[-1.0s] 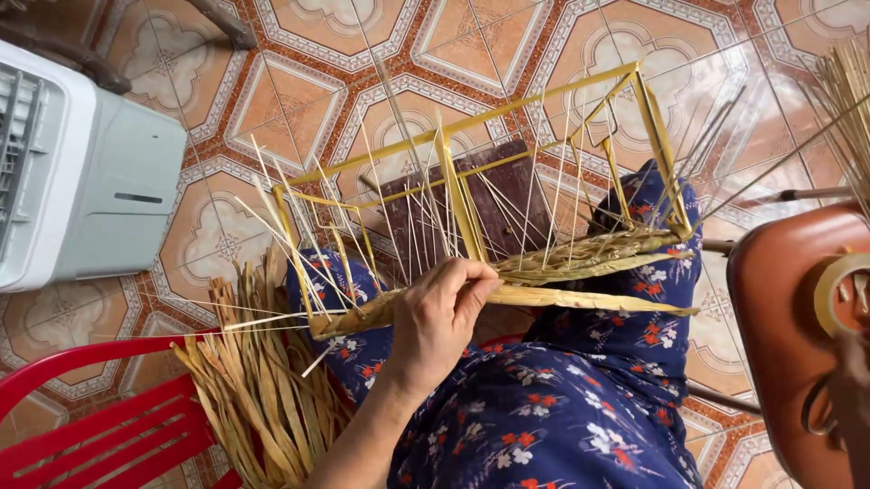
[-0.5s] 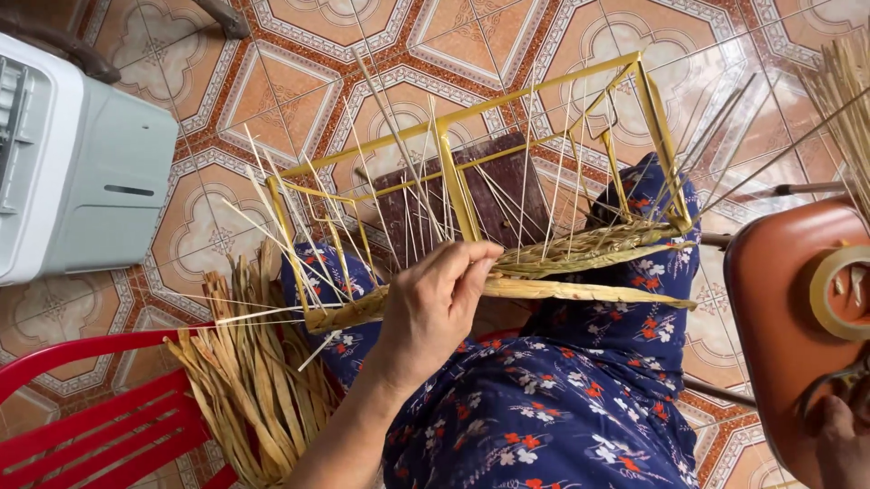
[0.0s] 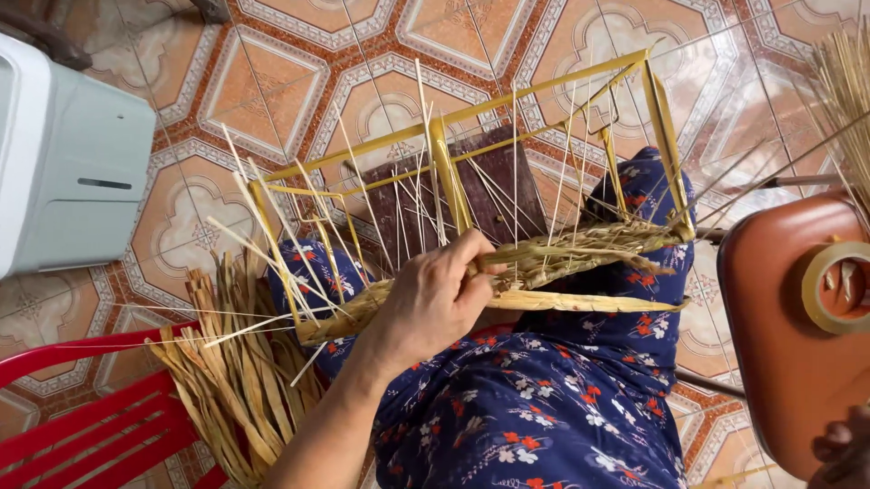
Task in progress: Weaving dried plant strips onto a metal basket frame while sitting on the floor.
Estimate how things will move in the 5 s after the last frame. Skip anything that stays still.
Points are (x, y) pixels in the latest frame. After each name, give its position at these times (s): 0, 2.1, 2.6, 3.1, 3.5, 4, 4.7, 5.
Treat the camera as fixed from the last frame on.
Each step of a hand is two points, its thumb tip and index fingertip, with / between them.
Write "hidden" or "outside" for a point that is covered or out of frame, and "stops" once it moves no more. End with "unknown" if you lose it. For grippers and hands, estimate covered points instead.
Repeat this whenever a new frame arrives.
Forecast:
metal scissors: (843, 455) (638, 323) hidden hidden hidden hidden hidden hidden
left hand: (482, 275)/(479, 274) (508, 281)/(512, 264) (432, 311)/(431, 290) (491, 301)/(485, 273) (478, 314)/(473, 285) (470, 316)/(476, 291) (492, 287)/(487, 276) (500, 276)/(499, 264)
right hand: (835, 445)/(859, 421) (679, 354)/(645, 298) unknown

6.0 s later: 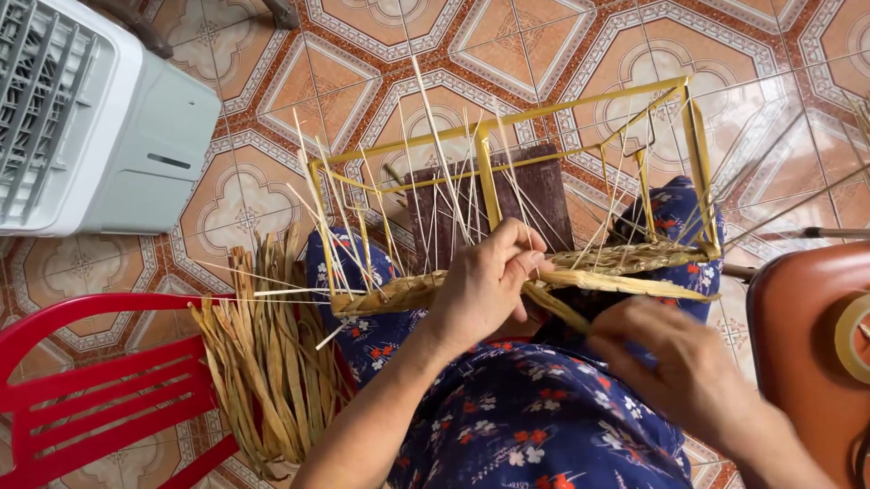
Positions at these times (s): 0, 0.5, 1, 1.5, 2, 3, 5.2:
yellow metal basket frame with woven side: (508, 201) (511, 214) (511, 215) (505, 212) (508, 207) (511, 213) (493, 221)
left hand: (537, 252)/(538, 251) (558, 285)/(552, 273) (563, 273)/(565, 271) (578, 275)/(578, 267) (427, 324)/(410, 295) (423, 308)/(421, 291) (208, 408)/(212, 396)
right hand: (596, 343)/(598, 327) (593, 300)/(592, 278) (617, 284)/(602, 261) (631, 294)/(628, 276) (638, 287)/(639, 274) (629, 300)/(623, 288) (639, 407)/(609, 349)

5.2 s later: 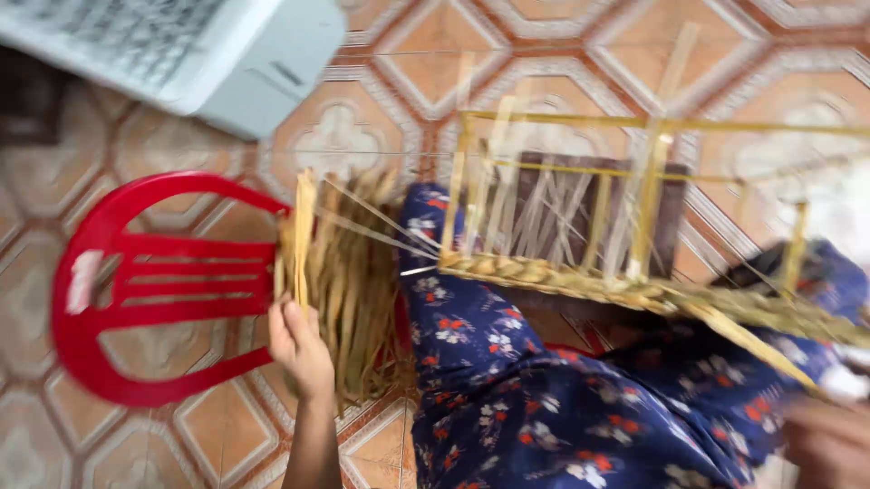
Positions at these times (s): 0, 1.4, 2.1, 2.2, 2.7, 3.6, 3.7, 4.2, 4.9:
yellow metal basket frame with woven side: (652, 217) (687, 216) (680, 212) (677, 212) (683, 216) (682, 220) (668, 223) (682, 224) (679, 214)
long dried plant strip: (302, 242) outside outside outside (859, 360) outside outside outside outside
left hand: (292, 307)/(298, 297) (707, 315)/(714, 306) (683, 314)/(697, 317) (684, 317)/(695, 318) (722, 292)/(715, 284) (721, 309)/(724, 301) (718, 309)/(734, 302) (753, 318)/(749, 313) (711, 313)/(716, 295)
right hand: (771, 453)/(749, 385) (742, 343)/(753, 312) (731, 314)/(725, 285) (721, 310)/(721, 281) (765, 364)/(779, 341) (777, 369)/(775, 335) (739, 321)/(742, 289) outside/(864, 403) outside

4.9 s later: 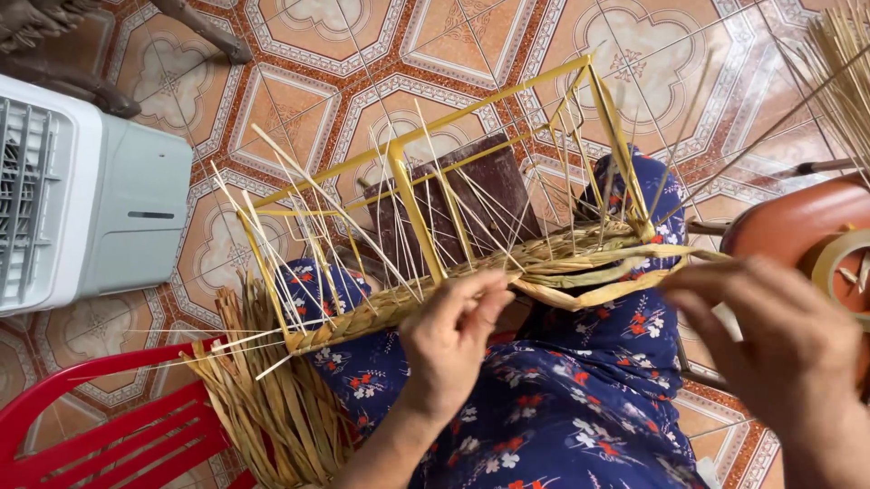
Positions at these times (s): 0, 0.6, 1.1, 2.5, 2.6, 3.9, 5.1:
long dried plant strip: (639, 276) (614, 276) (682, 257) (671, 269) (714, 272) (692, 258) (737, 268)
left hand: (503, 292)/(496, 277) (553, 292)/(554, 271) (538, 287)/(534, 270) (535, 290)/(515, 271) (556, 277)/(546, 255) (558, 246)/(547, 243) (569, 287)/(551, 266)
right hand: (655, 301)/(663, 274) (634, 283)/(637, 258) (564, 282)/(552, 259) (662, 296)/(673, 267) (602, 327)/(623, 285) (643, 262)/(603, 261) (635, 248)/(644, 249)

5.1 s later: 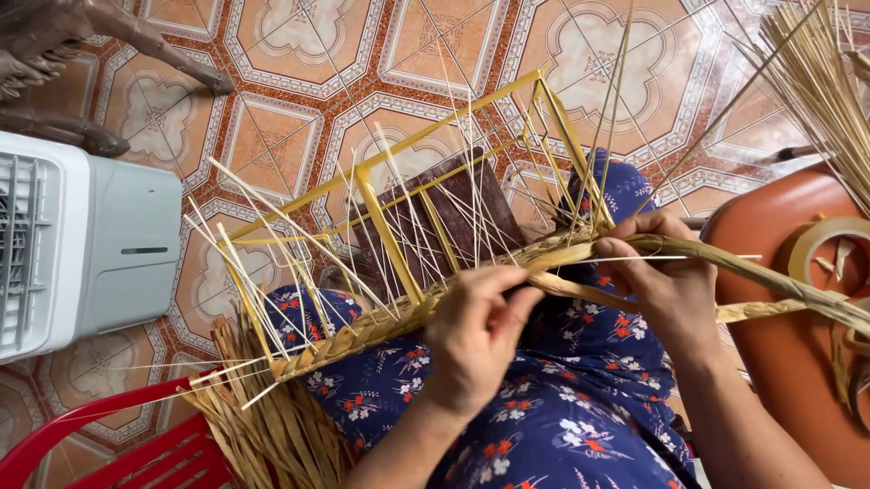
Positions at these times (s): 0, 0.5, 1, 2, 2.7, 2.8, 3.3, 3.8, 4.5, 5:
long dried plant strip: (707, 254) (714, 254) (711, 247) (670, 246) (629, 222) (617, 251) (607, 266) (586, 283) (595, 301) (647, 240)
left hand: (537, 292)/(515, 274) (579, 286)/(562, 265) (547, 269)/(543, 257) (545, 276)/(536, 265) (557, 259)/(562, 247) (552, 259)/(562, 244) (550, 261)/(571, 247) (545, 258)/(569, 251) (544, 265)/(560, 251) (572, 282)/(554, 243)
right hand: (606, 243)/(616, 243) (627, 243)/(626, 241) (664, 244)/(637, 243) (566, 275)/(564, 253) (655, 248)/(643, 198) (648, 255)/(655, 220) (646, 289)/(631, 255) (641, 312)/(605, 272) (648, 362)/(603, 308) (650, 270)/(664, 243)

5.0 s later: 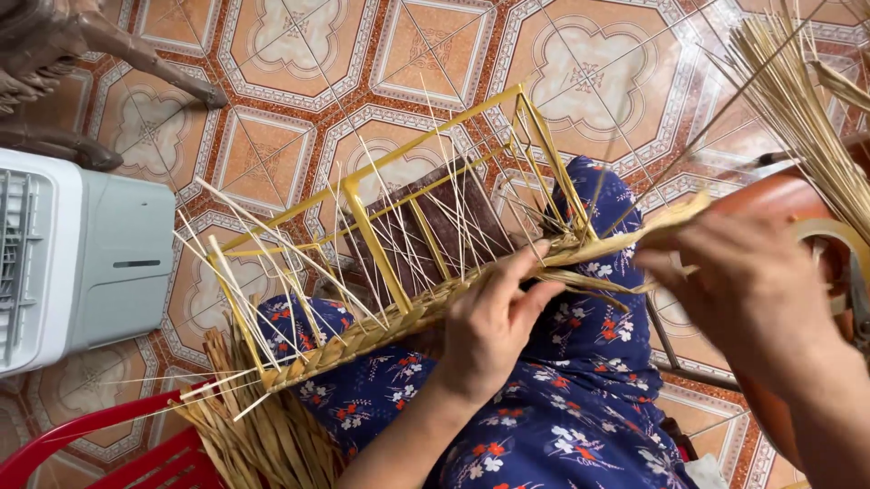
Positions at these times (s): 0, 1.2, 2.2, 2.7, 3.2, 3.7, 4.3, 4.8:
long dried plant strip: (628, 239) (641, 156) (658, 153) (657, 129) (675, 199) (673, 219) (599, 170) (558, 151)
left hand: (557, 283)/(538, 246) (547, 252)/(535, 245) (558, 235)/(559, 234) (555, 232)/(559, 221) (549, 272)/(534, 245) (569, 249)/(572, 241) (592, 272)/(580, 264) (560, 241)/(557, 221)
right hand: (633, 269)/(645, 241) (607, 219)/(595, 221) (592, 277)/(606, 234) (578, 230)/(583, 216) (597, 226)/(605, 223) (656, 312)/(647, 276) (580, 236)/(587, 220) (566, 215)/(564, 212)

